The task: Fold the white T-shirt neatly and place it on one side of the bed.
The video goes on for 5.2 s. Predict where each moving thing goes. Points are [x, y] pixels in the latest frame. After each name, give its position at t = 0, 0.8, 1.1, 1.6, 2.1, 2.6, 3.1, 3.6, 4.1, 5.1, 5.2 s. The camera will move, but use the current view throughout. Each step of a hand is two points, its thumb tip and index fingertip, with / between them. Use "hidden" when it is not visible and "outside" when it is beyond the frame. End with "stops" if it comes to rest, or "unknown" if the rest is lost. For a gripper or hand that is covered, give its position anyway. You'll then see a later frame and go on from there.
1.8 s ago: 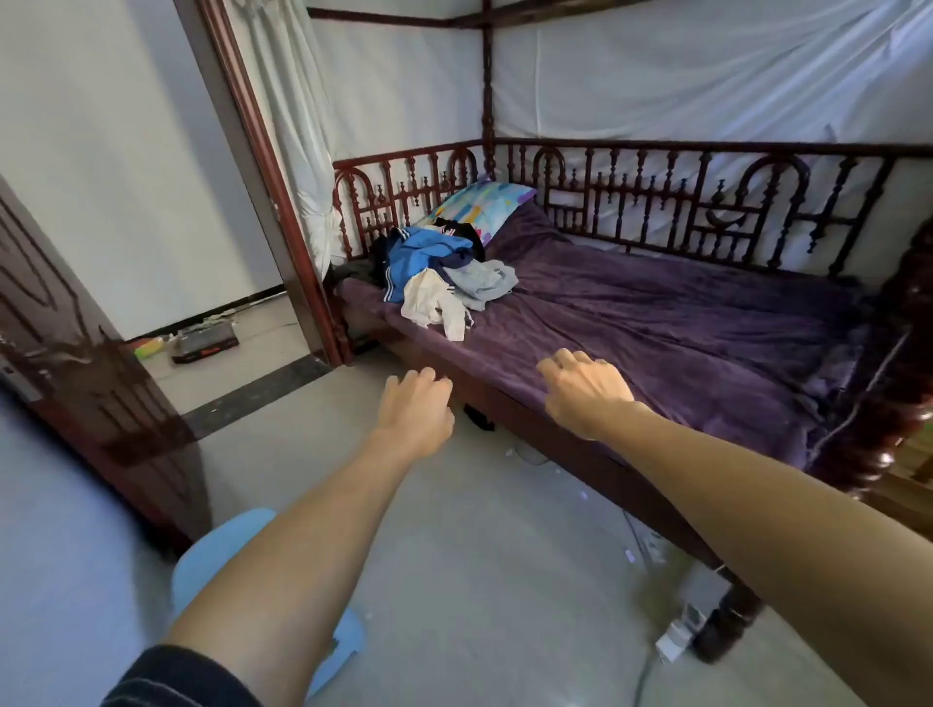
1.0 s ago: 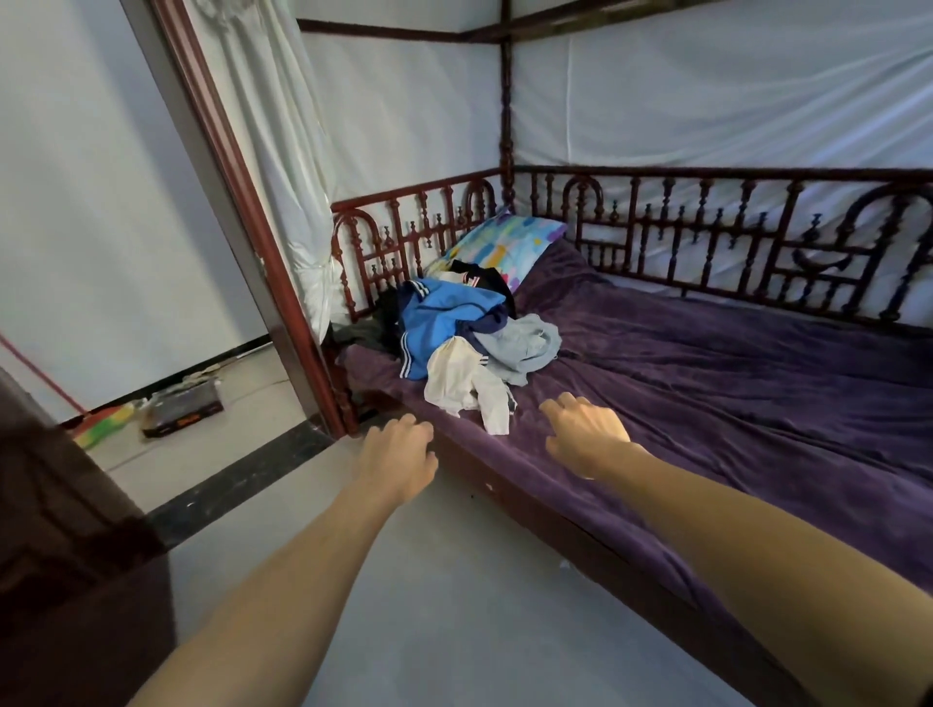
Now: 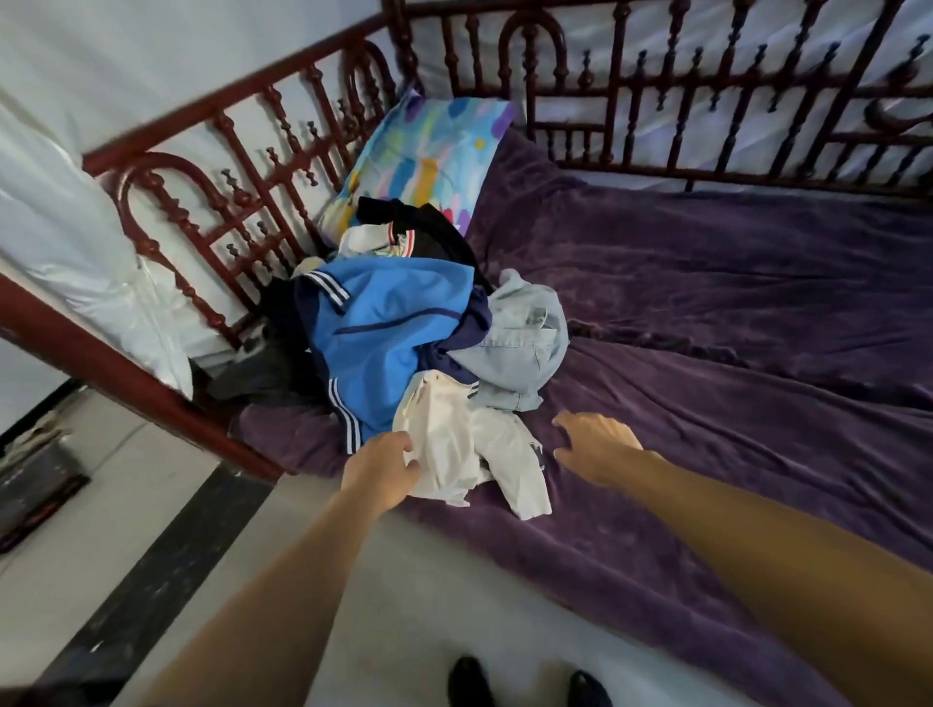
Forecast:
white T-shirt with black print: [464, 443] [448, 432] [499, 407] [571, 417] [485, 407] [479, 355] [504, 335] [515, 315] [624, 387] [864, 528] [830, 521]
left hand: [415, 459]/[412, 447] [408, 384]/[399, 384] [450, 336]/[440, 340] [530, 259]/[525, 266] [512, 248]/[537, 233] [464, 170]/[483, 169] [526, 156]/[525, 181] [549, 81]/[542, 124] [723, 213]/[681, 206] [794, 389]/[797, 393] [734, 390]/[735, 394]
right hand: [558, 447]/[554, 418] [482, 407]/[479, 408] [581, 402]/[574, 412] [638, 412]/[663, 444] [573, 434]/[568, 443] [613, 348]/[619, 362] [599, 251]/[581, 305] [640, 258]/[638, 309] [857, 444]/[842, 488] outside outside

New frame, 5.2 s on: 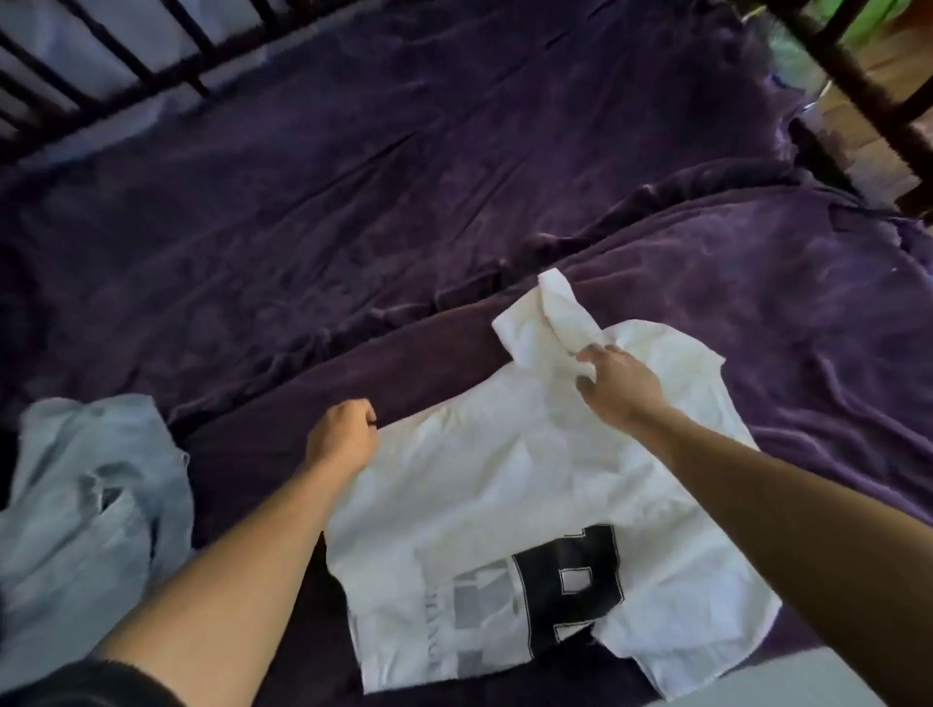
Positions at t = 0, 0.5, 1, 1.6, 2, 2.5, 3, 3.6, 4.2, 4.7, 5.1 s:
white T-shirt with black print: [532, 503] [533, 473] [501, 459] [521, 469] [527, 491] [537, 549] [534, 515] [524, 497] [500, 430] stops
left hand: [366, 424]/[375, 418] [323, 410]/[325, 415] [342, 457]/[336, 454] [383, 680]/[381, 657] [399, 702]/[405, 696] outside outside [414, 629]/[415, 628] [393, 452]/[394, 443] [442, 457]/[436, 446] [441, 457]/[436, 447]
right hand: [583, 375]/[581, 353] [539, 272]/[540, 269] [538, 371]/[536, 343] [709, 631]/[696, 628] [688, 662]/[676, 638] outside/[791, 706] [759, 691]/[780, 691] [733, 512]/[731, 529] [561, 325]/[549, 327] [510, 290]/[509, 257] [602, 341]/[571, 332]

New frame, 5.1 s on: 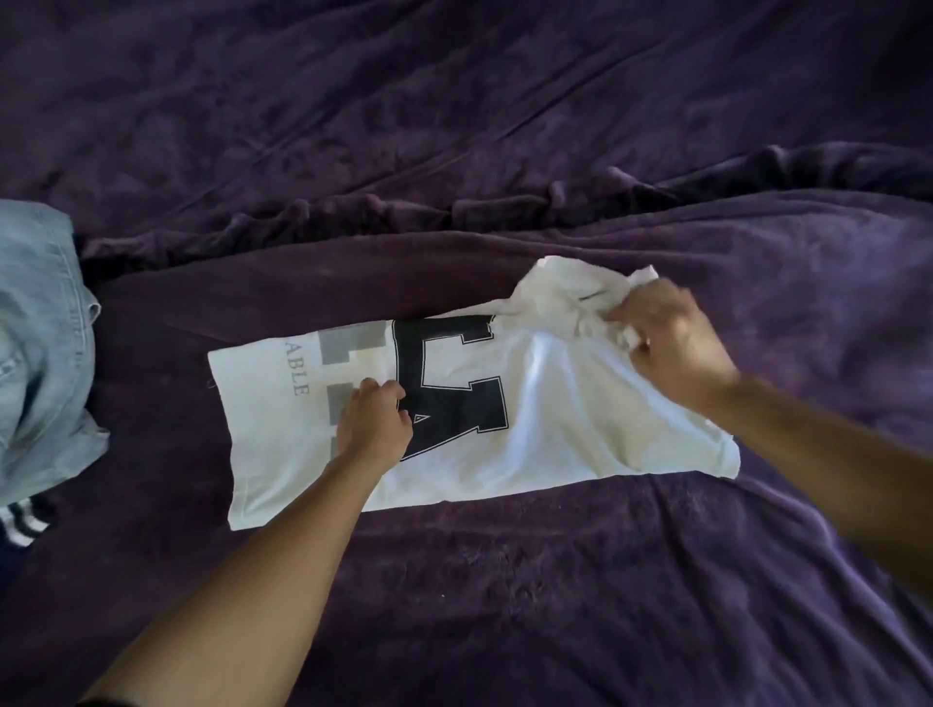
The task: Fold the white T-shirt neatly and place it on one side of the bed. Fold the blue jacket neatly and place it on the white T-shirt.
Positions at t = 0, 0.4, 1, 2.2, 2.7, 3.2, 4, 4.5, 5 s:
white T-shirt with black print: [488, 401] [479, 415] [404, 424] [269, 445] [298, 450] [485, 554] outside outside outside
left hand: [401, 406]/[399, 391] [511, 377]/[537, 349] [349, 429]/[363, 414] [126, 491]/[136, 471] [284, 396]/[265, 352] [453, 478]/[436, 436] outside [890, 491]/[913, 453] [625, 673]/[608, 626]
right hand: [643, 339]/[609, 313] [699, 366]/[725, 359] [492, 383]/[503, 350] [237, 474]/[243, 434] [336, 453]/[368, 410] [552, 559]/[582, 503] outside outside [791, 651]/[778, 616]

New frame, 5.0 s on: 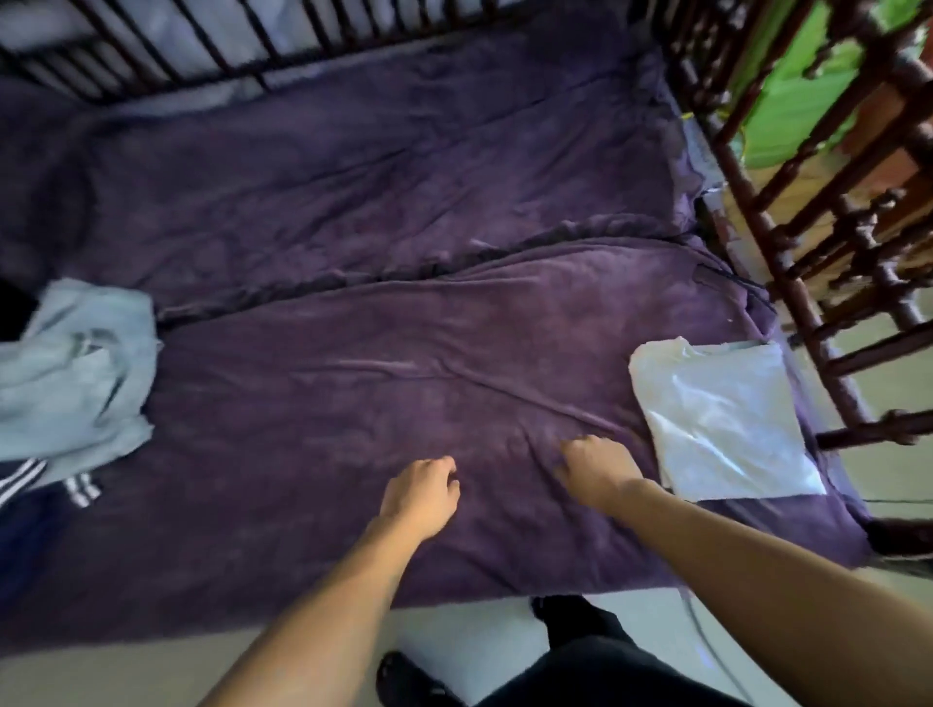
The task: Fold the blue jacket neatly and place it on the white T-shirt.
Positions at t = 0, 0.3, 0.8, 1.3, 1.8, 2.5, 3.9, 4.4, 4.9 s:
blue jacket with navy sleeves: [32, 525] [32, 525] [32, 525] [32, 525] outside outside [268, 506] [275, 528] [270, 519]
left hand: [455, 475]/[453, 463] [180, 567]/[189, 551] outside outside outside outside [147, 364]/[158, 351] [225, 448]/[262, 442] [195, 466]/[209, 449]
right hand: [556, 461]/[559, 452] [334, 510]/[344, 500] [27, 483]/[47, 470] outside outside outside [345, 560]/[361, 564] [255, 533]/[282, 507] [239, 510]/[295, 484]

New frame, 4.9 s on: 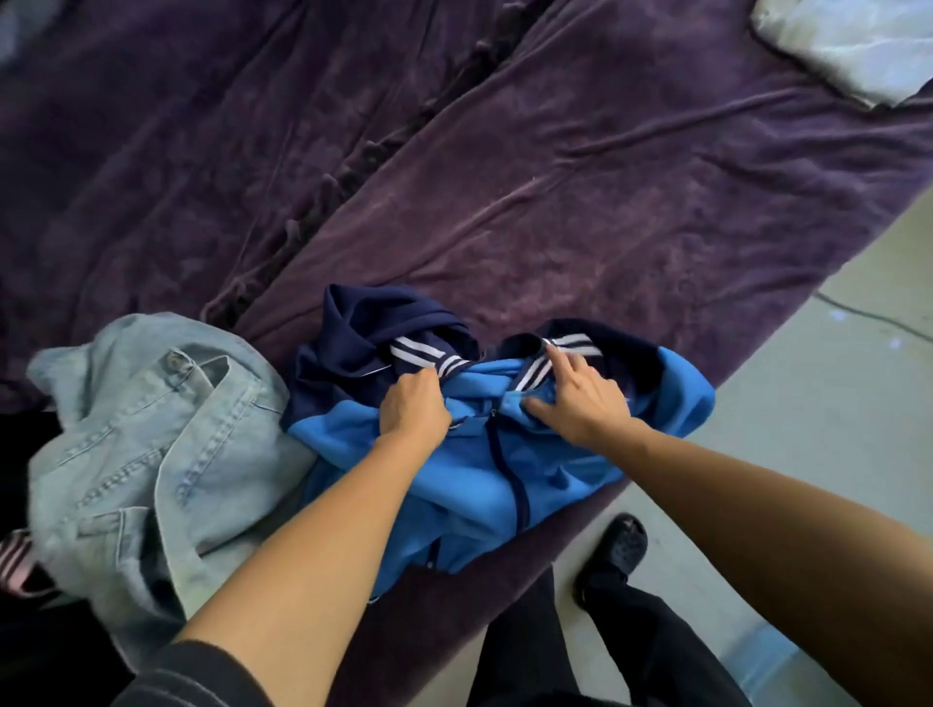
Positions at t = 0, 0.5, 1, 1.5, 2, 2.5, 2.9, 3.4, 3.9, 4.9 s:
blue jacket with navy sleeves: [481, 445] [483, 483] outside hidden [596, 316] [743, 113] [686, 132] [633, 188] [626, 148] [608, 156]
left hand: [435, 402]/[427, 381] [392, 389]/[399, 375] unknown
right hand: [526, 401]/[550, 344] [618, 460]/[631, 446] unknown

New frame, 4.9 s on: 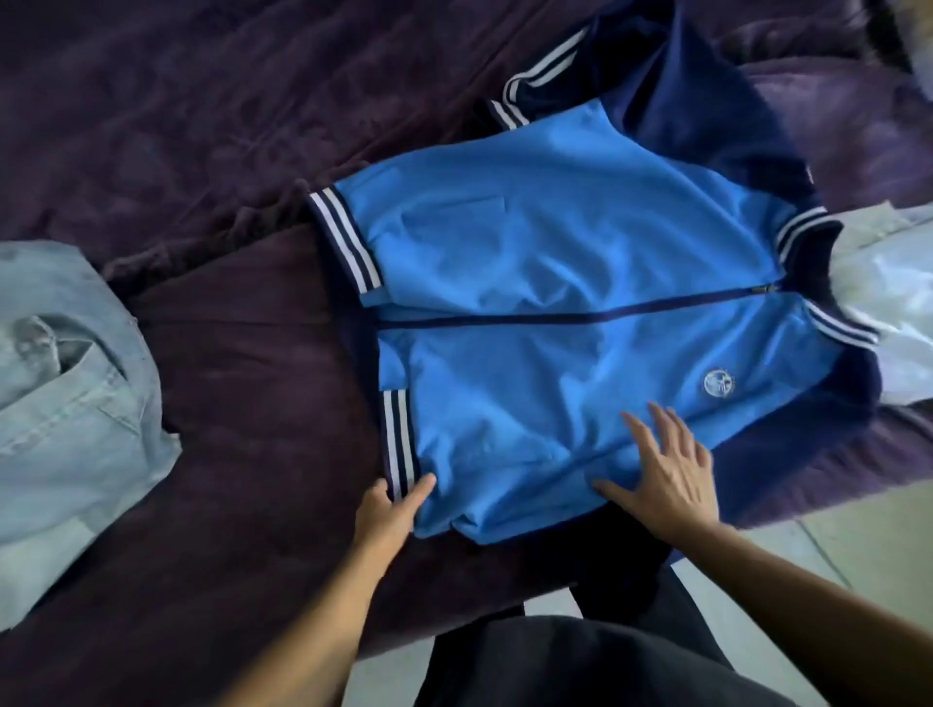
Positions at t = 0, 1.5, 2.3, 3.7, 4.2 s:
blue jacket with navy sleeves: [583, 313] [605, 380] [586, 344] [591, 336] [591, 334]
left hand: [442, 474]/[410, 486] [649, 577]/[634, 585] [545, 511]/[489, 452] [542, 487]/[516, 463] [523, 517]/[512, 468]
right hand: [598, 488]/[630, 423] [843, 524]/[849, 524] [775, 451]/[832, 390] [715, 474]/[692, 440] [735, 479]/[706, 429]

